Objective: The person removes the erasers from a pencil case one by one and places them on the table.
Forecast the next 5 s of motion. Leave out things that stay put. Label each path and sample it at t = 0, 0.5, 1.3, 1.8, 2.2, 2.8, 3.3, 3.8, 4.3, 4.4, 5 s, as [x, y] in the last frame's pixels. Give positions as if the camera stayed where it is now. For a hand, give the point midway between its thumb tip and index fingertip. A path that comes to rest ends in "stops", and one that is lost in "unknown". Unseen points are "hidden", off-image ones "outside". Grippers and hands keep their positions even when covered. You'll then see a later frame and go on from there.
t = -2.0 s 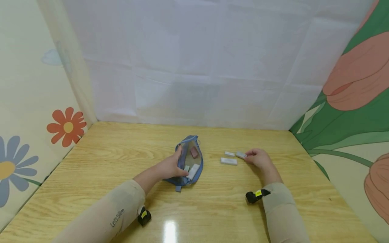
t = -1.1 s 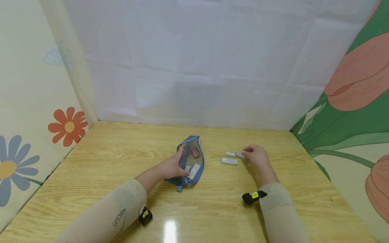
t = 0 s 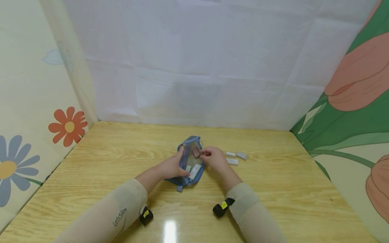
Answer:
pink eraser: [196, 153] [196, 153] [195, 154] [195, 157] [194, 158] [196, 158] [204, 153] [223, 149] [243, 151] [245, 152] [247, 163]
right hand: [194, 155] [191, 157] [190, 158] [190, 158] [191, 158] [192, 158] [201, 153] [220, 150] [239, 152] [241, 152] [243, 164]

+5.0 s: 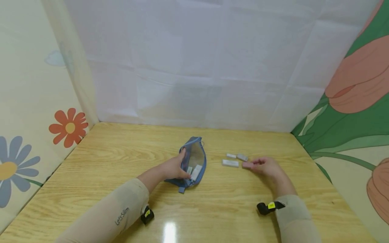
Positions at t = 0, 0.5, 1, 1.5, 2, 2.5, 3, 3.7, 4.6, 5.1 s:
long white eraser: [196, 172] [196, 172] [196, 172] [196, 172] [196, 172] [196, 172] [196, 172] [197, 175] [204, 173] [220, 162]
right hand: [243, 166] [243, 166] [244, 162] [239, 156] [228, 155] [204, 159] [195, 165] [193, 172] [203, 169] [218, 160]

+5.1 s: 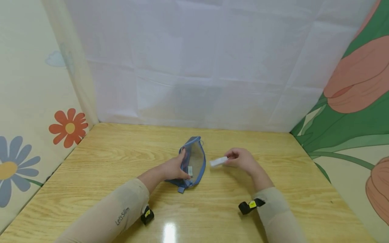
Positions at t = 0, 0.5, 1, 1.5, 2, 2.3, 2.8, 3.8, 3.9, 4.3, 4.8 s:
long white eraser: [219, 161] [226, 166] [228, 171] stops
small white-green eraser: [190, 171] [190, 171] [190, 171] [190, 171] [190, 171] [190, 171] [190, 171] [191, 171] [191, 171] [193, 169] [203, 163]
right hand: [218, 160] [226, 165] [228, 172] [227, 172] [224, 164] [213, 162] [193, 166] [185, 172] [185, 172] [187, 171] [198, 165]

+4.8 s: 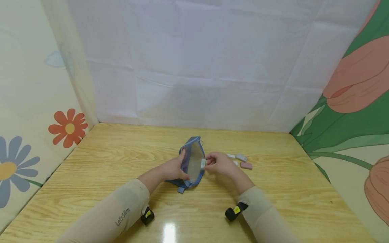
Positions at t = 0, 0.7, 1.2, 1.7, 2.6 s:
small white-green eraser: [203, 163] [232, 158] [240, 165] [241, 172] [242, 174]
right hand: [197, 165] [226, 158] [235, 166] [236, 172] [237, 163]

